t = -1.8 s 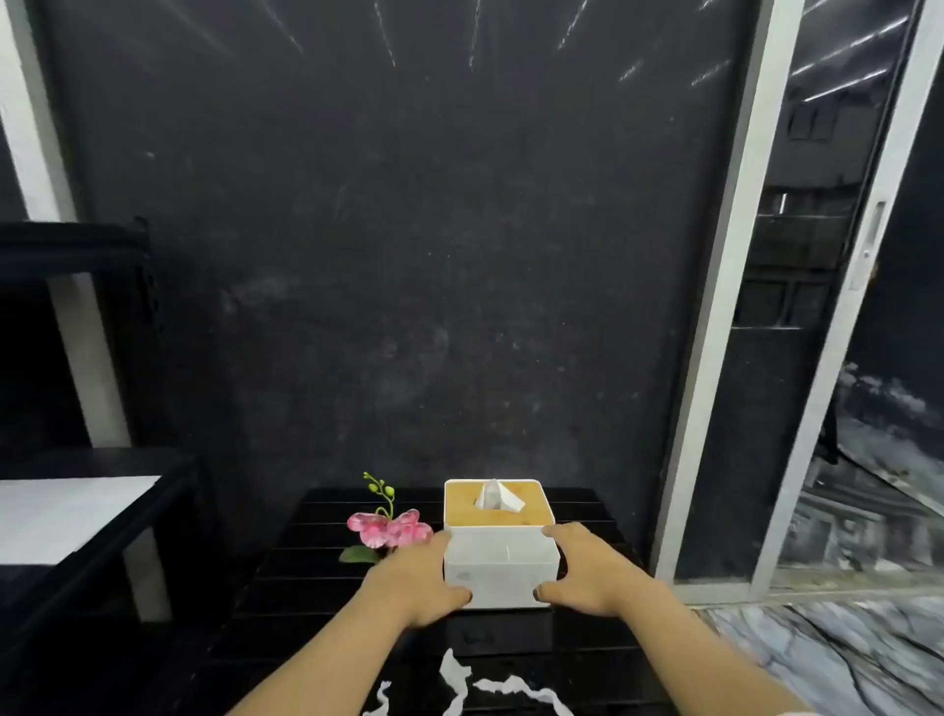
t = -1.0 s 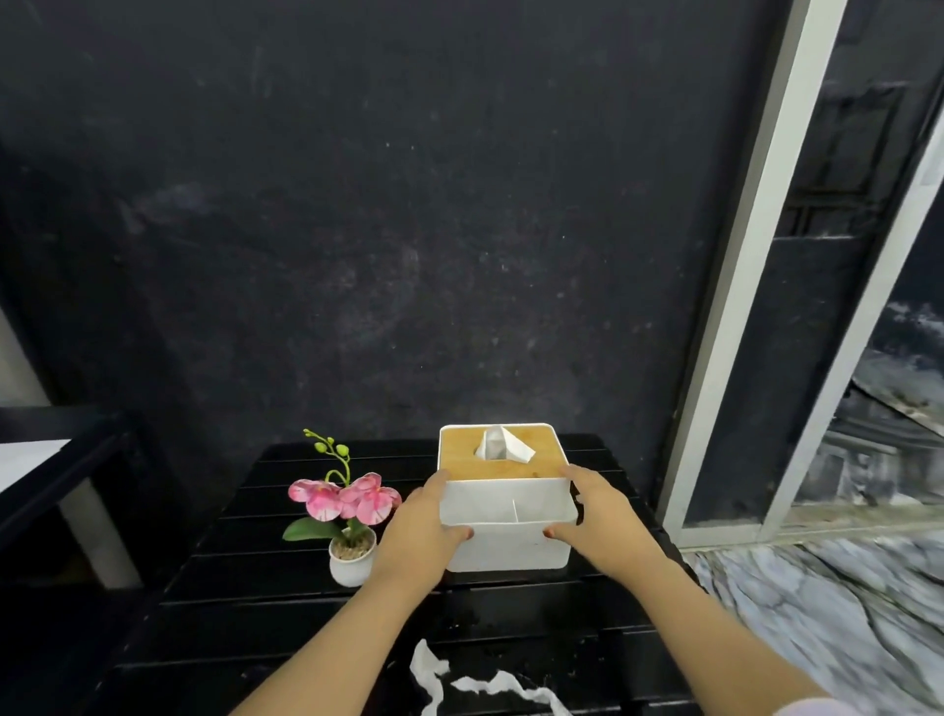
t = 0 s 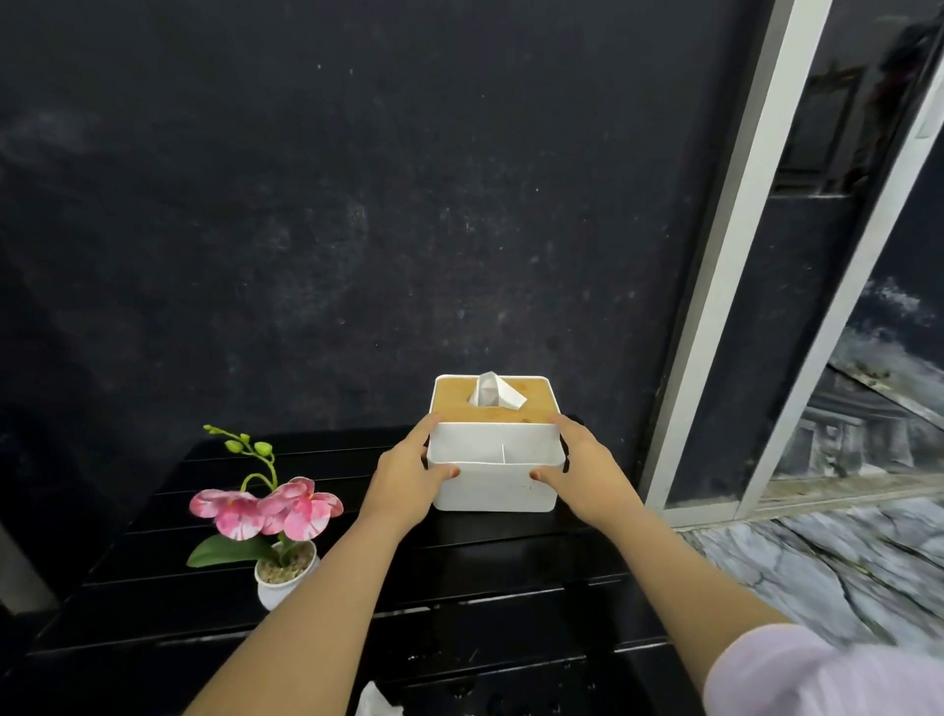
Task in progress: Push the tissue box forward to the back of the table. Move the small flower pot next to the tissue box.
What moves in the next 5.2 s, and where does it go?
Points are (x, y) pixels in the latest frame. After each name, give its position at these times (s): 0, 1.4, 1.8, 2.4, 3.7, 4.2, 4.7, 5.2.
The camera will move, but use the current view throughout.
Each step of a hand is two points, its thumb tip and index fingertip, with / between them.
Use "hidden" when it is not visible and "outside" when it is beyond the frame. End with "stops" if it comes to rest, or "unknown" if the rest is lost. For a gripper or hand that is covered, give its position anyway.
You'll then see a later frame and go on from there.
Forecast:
white tissue box with wooden lid: (494, 443) (494, 423) stops
small white pot with pink orchid: (274, 539) (274, 539) (274, 539) (274, 539) (390, 429) (392, 415) (393, 415) (384, 425)
left hand: (452, 462)/(437, 410) (449, 454)/(436, 387) (435, 556)/(414, 491) (334, 628)/(298, 615) (412, 460)/(386, 453) (413, 447)/(382, 440) (416, 454)/(382, 441) (332, 580)/(327, 528)
right hand: (527, 462)/(544, 414) (527, 435)/(546, 392) (436, 539)/(443, 488) (404, 591)/(413, 534) (393, 590)/(411, 524) (393, 590)/(413, 524) (393, 590)/(414, 523) (392, 637)/(416, 556)

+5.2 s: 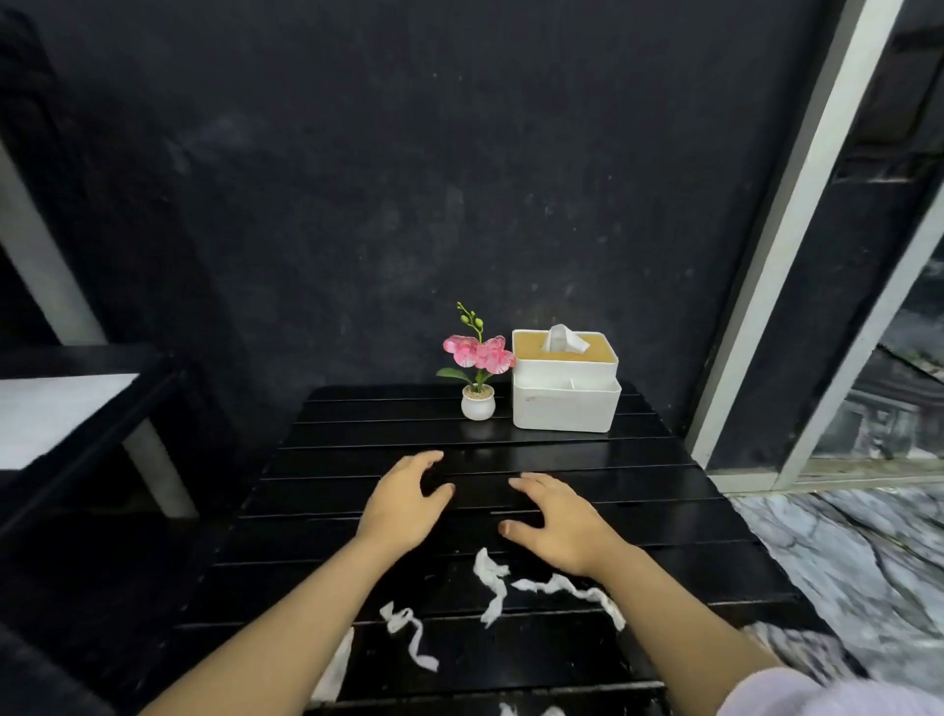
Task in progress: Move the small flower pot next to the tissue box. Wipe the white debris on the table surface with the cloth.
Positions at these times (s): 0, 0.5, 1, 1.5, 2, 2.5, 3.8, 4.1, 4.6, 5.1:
purple and white striped cloth: (797, 650) (797, 650) (768, 674) (769, 678) (672, 689) outside (511, 626) (467, 642) (689, 551) (581, 512)
thin wavy white tissue scrap: (410, 635) (410, 635) (410, 635) (410, 635) (410, 635) (410, 635) (410, 635) (384, 631) hidden hidden
twisted white tissue scrap: (491, 582) (491, 582) (491, 582) (491, 582) (491, 582) (491, 582) (455, 590) (412, 605) hidden hidden
folded white tissue scrap: (531, 710) (531, 710) (531, 710) (531, 710) (531, 710) outside outside stops
left hand: (449, 481)/(440, 447) (252, 688)/(253, 620) outside/(219, 647) outside/(218, 644) outside/(218, 648) outside/(218, 646) (261, 618)/(262, 561) (262, 618)/(261, 560) (267, 564)/(268, 519) (270, 562)/(269, 514)
right hand: (499, 520)/(509, 471) (626, 669)/(627, 575) (758, 702)/(747, 634) (764, 686)/(749, 628) (690, 711)/(655, 630) outside/(475, 654) (500, 586)/(493, 550) (458, 602)/(442, 558) (705, 527)/(694, 497) (567, 478)/(559, 463)

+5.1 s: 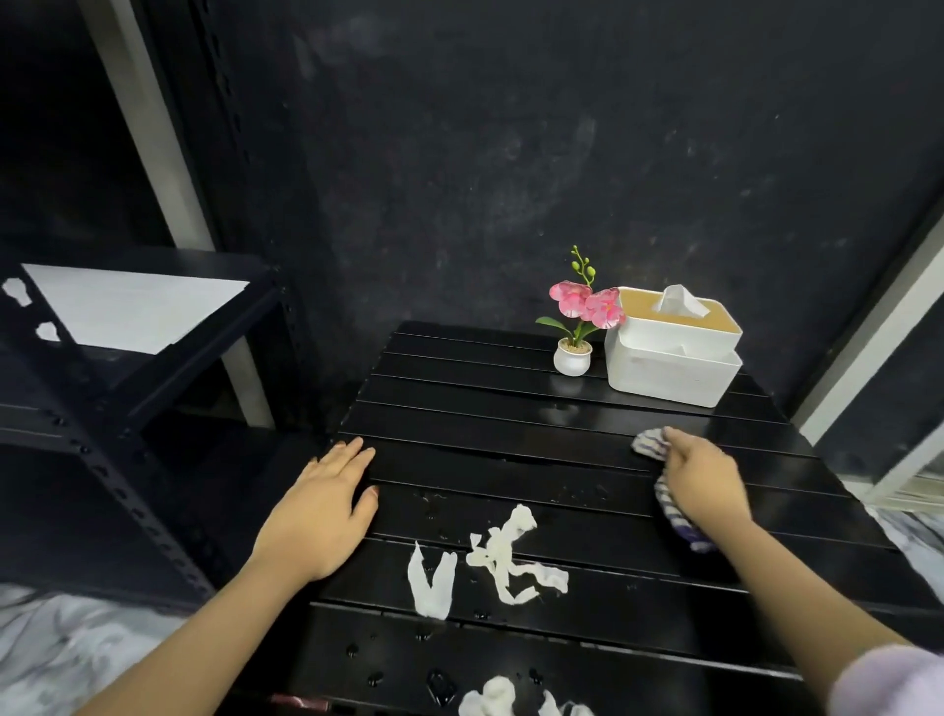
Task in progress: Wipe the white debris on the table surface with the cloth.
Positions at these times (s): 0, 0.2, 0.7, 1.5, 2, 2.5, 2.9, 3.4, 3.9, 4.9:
purple and white striped cloth: (668, 487) (584, 492) (478, 536) (612, 495) (435, 520) (404, 554) (636, 575) outside outside outside
crumpled white tissue wad: (488, 698) (488, 698) (488, 698) (488, 698) (488, 698) (488, 698) (488, 698) (488, 698) (460, 693) hidden
folded white tissue scrap: (563, 707) (563, 707) (563, 707) (563, 707) (563, 707) (563, 707) (563, 707) (563, 707) (477, 702) (418, 698)
left hand: (373, 479)/(371, 434) (374, 479)/(371, 433) (374, 480)/(370, 435) (349, 566)/(342, 492) (349, 568)/(343, 496) (350, 568)/(341, 495) (348, 569)/(339, 501) (338, 642)/(331, 558) (336, 643)/(330, 559) (296, 648)/(301, 567)
right hand: (677, 448)/(665, 432) (588, 453)/(571, 435) (474, 493)/(446, 467) (615, 453)/(611, 436) (424, 476)/(404, 456) (394, 506)/(369, 490) (654, 509)/(634, 483) outside/(930, 705) (534, 669)/(554, 592) outside

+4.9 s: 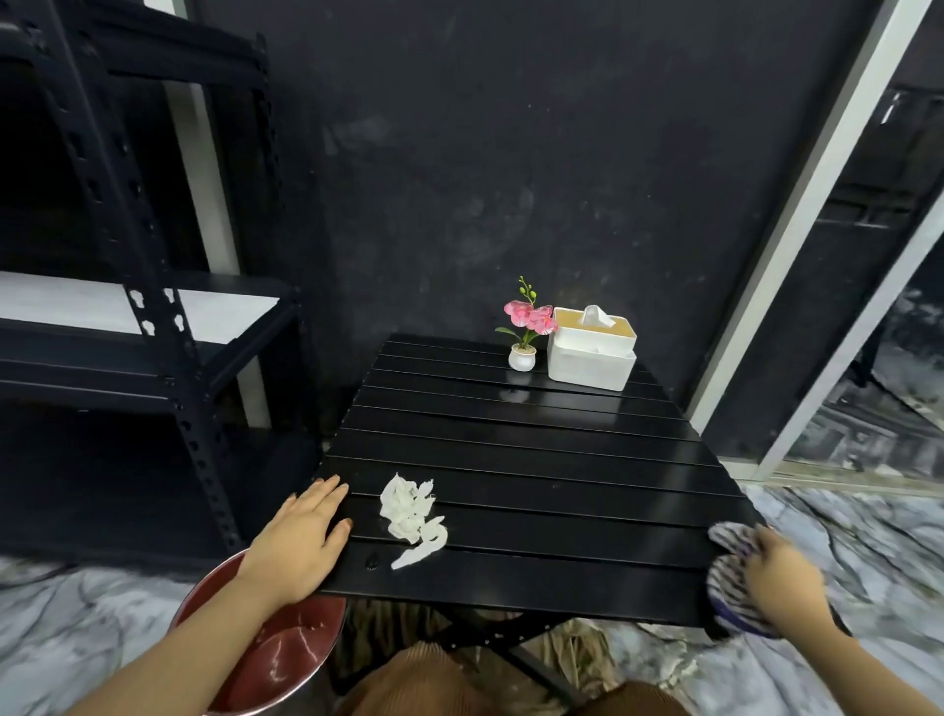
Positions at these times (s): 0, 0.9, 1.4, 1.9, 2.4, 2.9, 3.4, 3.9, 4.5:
purple and white striped cloth: (733, 579) (393, 549) (507, 492) (418, 455) (409, 509) (459, 498) (660, 569) (446, 560) (310, 550)
folded white tissue scrap: (423, 545) (371, 552) (375, 548) (375, 548) (372, 551) (373, 550) (373, 550) (373, 550) hidden
left hand: (348, 512)/(345, 471) (348, 510)/(341, 468) (343, 511)/(333, 465) (348, 512)/(339, 461) (344, 511)/(337, 465) (343, 512)/(336, 468) (327, 517)/(313, 470) (327, 519)/(314, 471) (248, 512)/(234, 471)
right hand: (757, 565)/(750, 548) (409, 513)/(426, 471) (520, 465)/(522, 451) (404, 428)/(398, 412) (377, 474)/(353, 465) (464, 456)/(453, 440) (658, 548)/(659, 522) (455, 513)/(455, 485) (331, 497)/(333, 465)

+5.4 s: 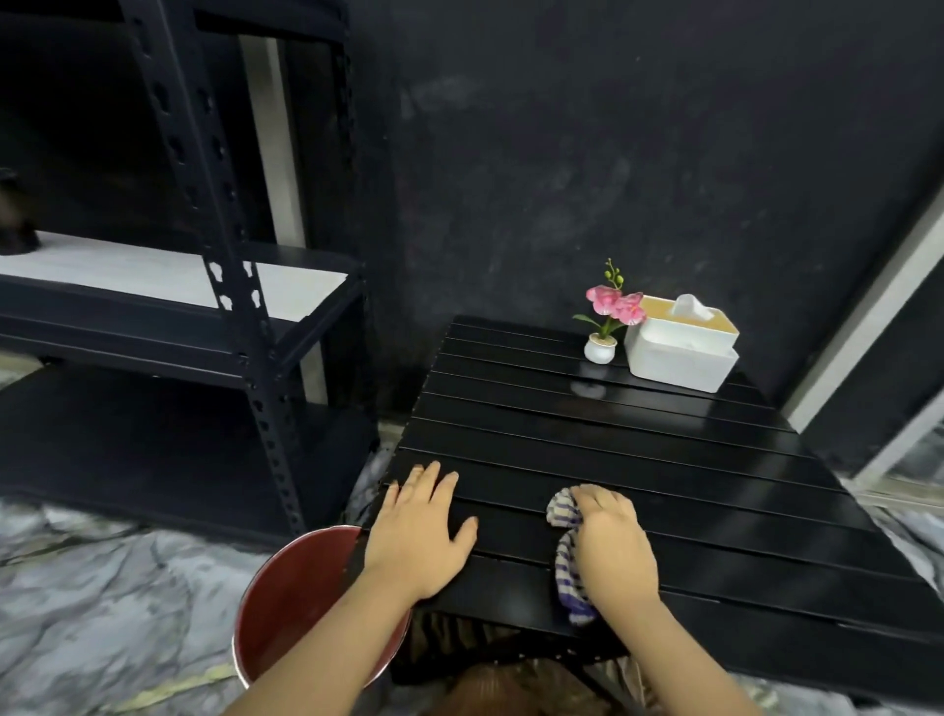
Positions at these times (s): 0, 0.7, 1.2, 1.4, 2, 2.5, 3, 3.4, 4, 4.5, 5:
purple and white striped cloth: (568, 554) (521, 567) (625, 538) (583, 550) (762, 611) (729, 559) (609, 593) (796, 604) (671, 548) (836, 582) (678, 473)
left hand: (473, 508)/(453, 459) (473, 511)/(454, 462) (473, 508)/(455, 459) (475, 510)/(456, 462) (439, 513)/(415, 463) (437, 510)/(413, 461) (437, 513)/(414, 465) (457, 496)/(438, 452) (460, 496)/(442, 450) (465, 447)/(446, 413) (472, 434)/(456, 401)
right hand: (587, 521)/(574, 474) (521, 524)/(506, 480) (638, 505)/(626, 466) (591, 513)/(569, 475) (776, 590)/(748, 551) (746, 537)/(729, 509) (615, 544)/(593, 501) (809, 577)/(781, 539) (685, 515)/(665, 475) (851, 566)/(820, 539) (687, 451)/(679, 427)

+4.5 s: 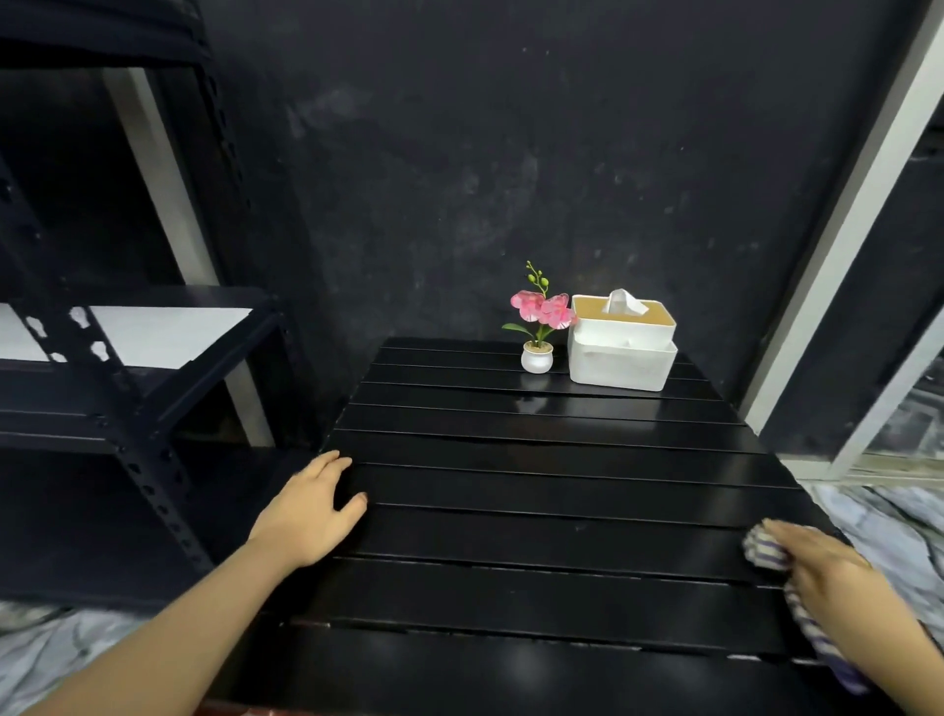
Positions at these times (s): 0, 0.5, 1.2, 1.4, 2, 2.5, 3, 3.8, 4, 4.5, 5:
purple and white striped cloth: (794, 598) (617, 486) (565, 498) (502, 476) (392, 523) (386, 593) (546, 618) (823, 649) (848, 653) (849, 647) (824, 564)
left hand: (366, 490)/(350, 452) (381, 473)/(367, 436) (379, 471)/(365, 434) (380, 472)/(364, 434) (357, 480)/(361, 440) (349, 559)/(345, 502) (352, 561)/(344, 506) (352, 563)/(346, 507) (353, 563)/(347, 507) (360, 560)/(350, 505) (479, 453)/(476, 411)
right hand: (806, 578)/(773, 548) (625, 461)/(617, 435) (575, 470)/(567, 440) (513, 442)/(509, 418) (398, 490)/(390, 445) (394, 550)/(379, 499) (556, 570)/(537, 512) (842, 614)/(812, 567) (866, 619)/(838, 574) (837, 597)/(817, 551) (581, 462)/(586, 421)

